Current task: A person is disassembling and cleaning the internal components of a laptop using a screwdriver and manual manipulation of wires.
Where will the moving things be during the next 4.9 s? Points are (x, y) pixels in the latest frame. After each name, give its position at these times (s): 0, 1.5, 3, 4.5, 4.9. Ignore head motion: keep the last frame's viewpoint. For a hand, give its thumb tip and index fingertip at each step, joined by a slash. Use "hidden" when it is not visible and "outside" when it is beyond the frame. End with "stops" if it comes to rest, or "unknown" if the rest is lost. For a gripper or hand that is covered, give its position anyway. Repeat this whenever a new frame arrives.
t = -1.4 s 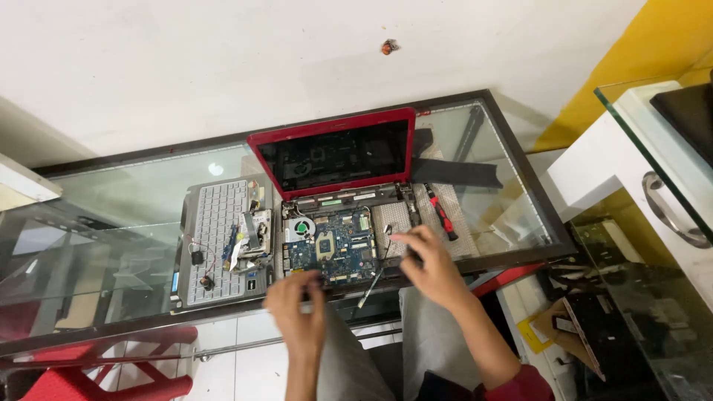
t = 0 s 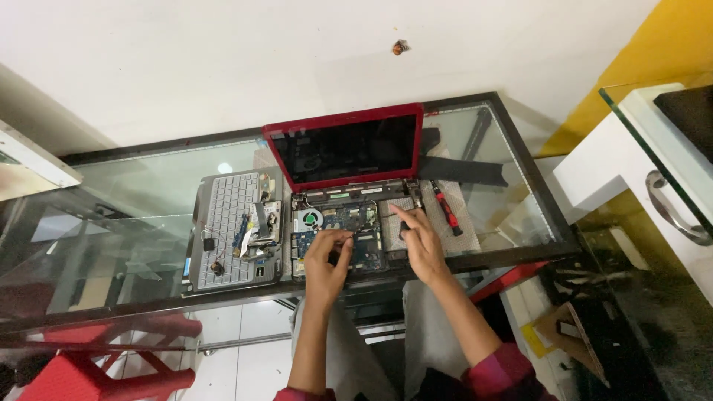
black screwdriver: (403, 228) (376, 233) (365, 243) (384, 230) (392, 220)
black cable with white connectors: (365, 233) (358, 231) (351, 237) (359, 237) (363, 235)
right hand: (408, 229)/(392, 210) (372, 231)/(370, 226) (359, 239)/(354, 234) (379, 230)/(379, 223) (395, 223)/(391, 213)

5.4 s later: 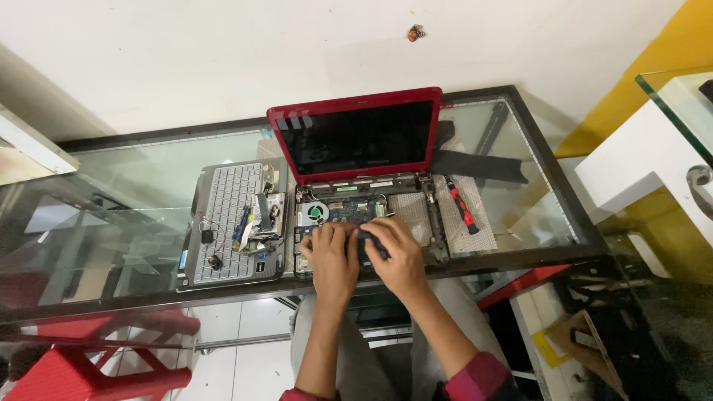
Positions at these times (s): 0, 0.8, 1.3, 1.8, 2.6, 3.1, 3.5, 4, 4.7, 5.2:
black screwdriver: (373, 242) (380, 240) (393, 222) (394, 224) (387, 225) (383, 226) (380, 230) (385, 225) (379, 234) (375, 241)
left hand: (358, 231)/(354, 239) (355, 231)/(355, 238) (355, 234)/(359, 239) (364, 239)/(365, 239) (373, 223)/(373, 220) (371, 225)/(371, 219) (370, 225)/(372, 219) (370, 225)/(372, 220) (365, 223)/(369, 218) (361, 222)/(356, 214)
right hand: (368, 234)/(360, 224) (374, 236)/(370, 226) (392, 222)/(390, 213) (392, 221)/(390, 216) (388, 225)/(382, 217) (384, 226)/(378, 217) (383, 228)/(376, 222) (386, 224)/(380, 216) (377, 233)/(371, 228) (371, 238)/(365, 231)

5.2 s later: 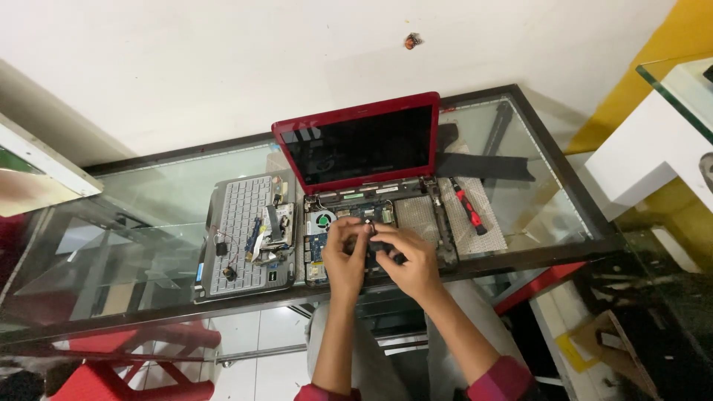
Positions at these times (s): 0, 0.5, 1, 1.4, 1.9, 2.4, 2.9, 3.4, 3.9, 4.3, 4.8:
black screwdriver: (381, 247) (377, 257) (389, 233) (389, 235) (398, 235) (396, 238) (393, 241) (391, 241) (388, 243) stops
black cable with white connectors: (369, 224) (362, 224) (376, 229) (376, 229) (377, 229) (362, 223) (219, 204) (250, 218) (241, 259) stops
left hand: (367, 229)/(361, 221) (358, 225)/(362, 222) (375, 230)/(380, 226) (374, 230)/(377, 227) (373, 229)/(377, 226) (358, 225)/(361, 220) (192, 195)/(195, 189) (223, 226)/(225, 219) (298, 229)/(305, 214) (338, 217)/(320, 197) (315, 215)/(306, 207)
right hand: (377, 244)/(370, 237) (371, 253)/(360, 246) (392, 232)/(384, 224) (389, 236)/(385, 230) (394, 234)/(391, 229) (390, 237)/(389, 235) (386, 238)/(385, 233) (385, 238)/(383, 237) (383, 240)/(381, 238) stops

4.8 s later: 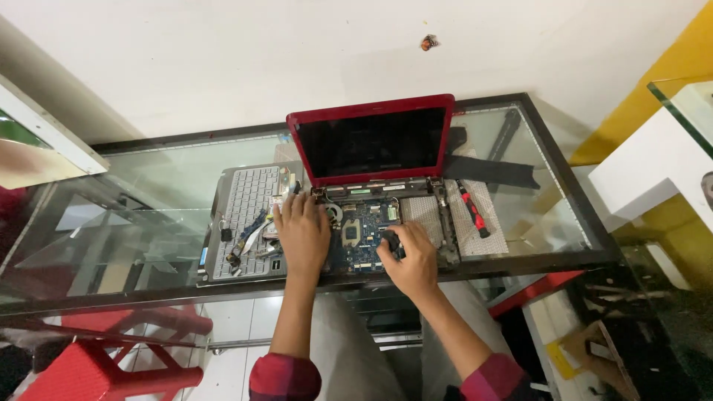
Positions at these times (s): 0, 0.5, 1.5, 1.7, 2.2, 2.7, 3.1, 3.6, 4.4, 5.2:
black screwdriver: (391, 239) (390, 241) (389, 240) (390, 225) (357, 218) (360, 222) (361, 220) (349, 213) (343, 216) (325, 195)
left hand: (322, 208)/(313, 199) (318, 208)/(319, 196) (315, 227)/(313, 211) (342, 256)/(336, 231) (340, 254)/(336, 236) (341, 230)/(340, 222) (332, 225)/(335, 225) (326, 222)/(326, 221) (328, 223)/(329, 223) (314, 231)/(312, 217)
right hand: (385, 238)/(385, 237) (384, 239)/(383, 237) (384, 239)/(383, 235) (388, 232)/(389, 218) (358, 218)/(350, 211) (356, 222)/(355, 218) (357, 222)/(355, 216) (344, 222)/(345, 208) (338, 219)/(344, 214) (321, 195)/(320, 187)

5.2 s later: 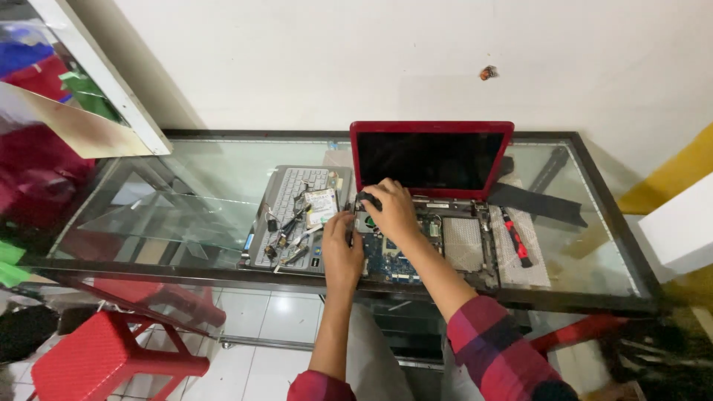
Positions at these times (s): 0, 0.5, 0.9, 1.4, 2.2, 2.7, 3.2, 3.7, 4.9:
black screwdriver: (369, 200) (370, 202) (369, 201) (371, 202) (372, 204) (398, 201) (416, 197) (436, 196) (465, 191)
small black plastic piece: (349, 212) (347, 211) (344, 209) (323, 205) stops
left hand: (355, 233)/(355, 219) (345, 223)/(343, 215) (335, 214)/(336, 215) (324, 215)/(326, 204) (359, 222)/(363, 218) stops
right hand: (365, 199)/(365, 192) (365, 203)/(367, 197) (368, 202)/(370, 200) (365, 203)/(369, 198) (366, 205)/(370, 198) (400, 202)/(396, 199) (414, 197)/(411, 192) (437, 197)/(433, 194) (463, 196)/(459, 186)

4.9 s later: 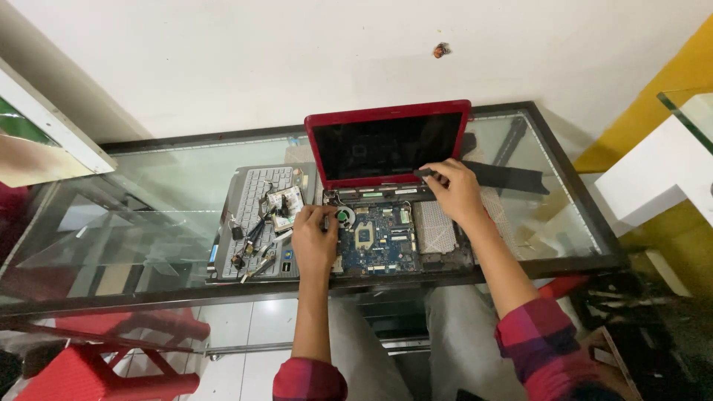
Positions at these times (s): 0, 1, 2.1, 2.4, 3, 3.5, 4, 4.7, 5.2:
black screwdriver: (429, 174) (446, 186) (449, 179) (453, 177) (459, 177) (455, 177) (448, 183) (440, 196) (431, 194)
left hand: (330, 217)/(335, 214) (328, 218)/(334, 213) (411, 214)/(414, 195) (415, 214)/(415, 209) (444, 235)/(440, 236) (403, 213)/(404, 202) (408, 221)/(409, 210) (414, 229)/(416, 223) (421, 235)/(424, 228)
right hand: (428, 179)/(422, 169) (444, 186)/(448, 183) (449, 180)/(448, 176) (453, 179)/(454, 173) (457, 179)/(459, 175) (453, 181)/(457, 178) (447, 185)/(448, 180) (436, 193)/(433, 188) (426, 196)/(428, 192)

